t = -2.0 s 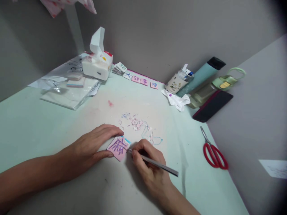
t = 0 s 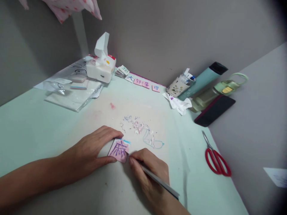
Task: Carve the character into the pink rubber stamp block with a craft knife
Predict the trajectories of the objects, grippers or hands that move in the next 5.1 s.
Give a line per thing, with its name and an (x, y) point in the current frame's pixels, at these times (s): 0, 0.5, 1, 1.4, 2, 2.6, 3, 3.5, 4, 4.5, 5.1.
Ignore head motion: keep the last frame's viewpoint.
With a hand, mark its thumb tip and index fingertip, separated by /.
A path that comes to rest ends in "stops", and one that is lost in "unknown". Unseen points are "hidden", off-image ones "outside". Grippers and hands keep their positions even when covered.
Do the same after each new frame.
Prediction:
silver craft knife: (150, 174) (149, 175) (149, 175) (149, 176) (149, 177) (138, 196) (128, 195) (147, 178) (138, 188) (157, 158) (154, 157)
right hand: (133, 158)/(127, 163) (133, 158)/(130, 167) (133, 158)/(131, 168) (133, 159)/(130, 167) (133, 158)/(131, 168) (130, 167)/(123, 167) (130, 170)/(121, 166) (135, 158)/(128, 160) (134, 163)/(126, 168) (141, 151)/(142, 158) (138, 150)/(138, 158)

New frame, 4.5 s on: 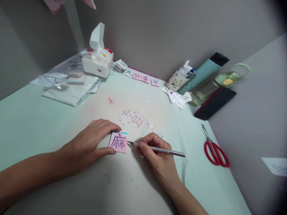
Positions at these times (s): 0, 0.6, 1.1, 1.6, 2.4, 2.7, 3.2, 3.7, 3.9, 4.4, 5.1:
silver craft knife: (155, 149) (152, 148) (150, 146) (150, 146) (151, 146) (152, 147) (153, 147) (152, 147) (152, 147) (151, 148) (153, 162)
right hand: (139, 143)/(140, 149) (136, 142)/(136, 149) (133, 140)/(135, 147) (133, 140)/(133, 147) (134, 140)/(136, 148) (134, 139)/(137, 147) (137, 138)/(139, 147) (135, 139)/(138, 147) (134, 139)/(137, 147) (132, 141)/(136, 148) (134, 155)/(132, 157)

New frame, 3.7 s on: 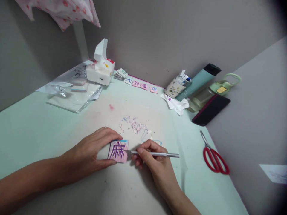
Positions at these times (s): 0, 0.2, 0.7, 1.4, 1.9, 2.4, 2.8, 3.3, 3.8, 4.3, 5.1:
silver craft knife: (151, 153) (151, 154) (150, 154) (151, 169) (154, 172) (154, 172) (152, 171) (146, 181) (141, 186) (147, 180) (148, 178)
right hand: (135, 146)/(137, 153) (134, 146)/(137, 154) (132, 147)/(135, 155) (133, 162)/(132, 164) (135, 165)/(132, 167) (137, 162)/(136, 169) (135, 162)/(134, 169) (131, 165)/(128, 171) (131, 166)/(125, 173) (133, 161)/(132, 171) (132, 165)/(130, 171)

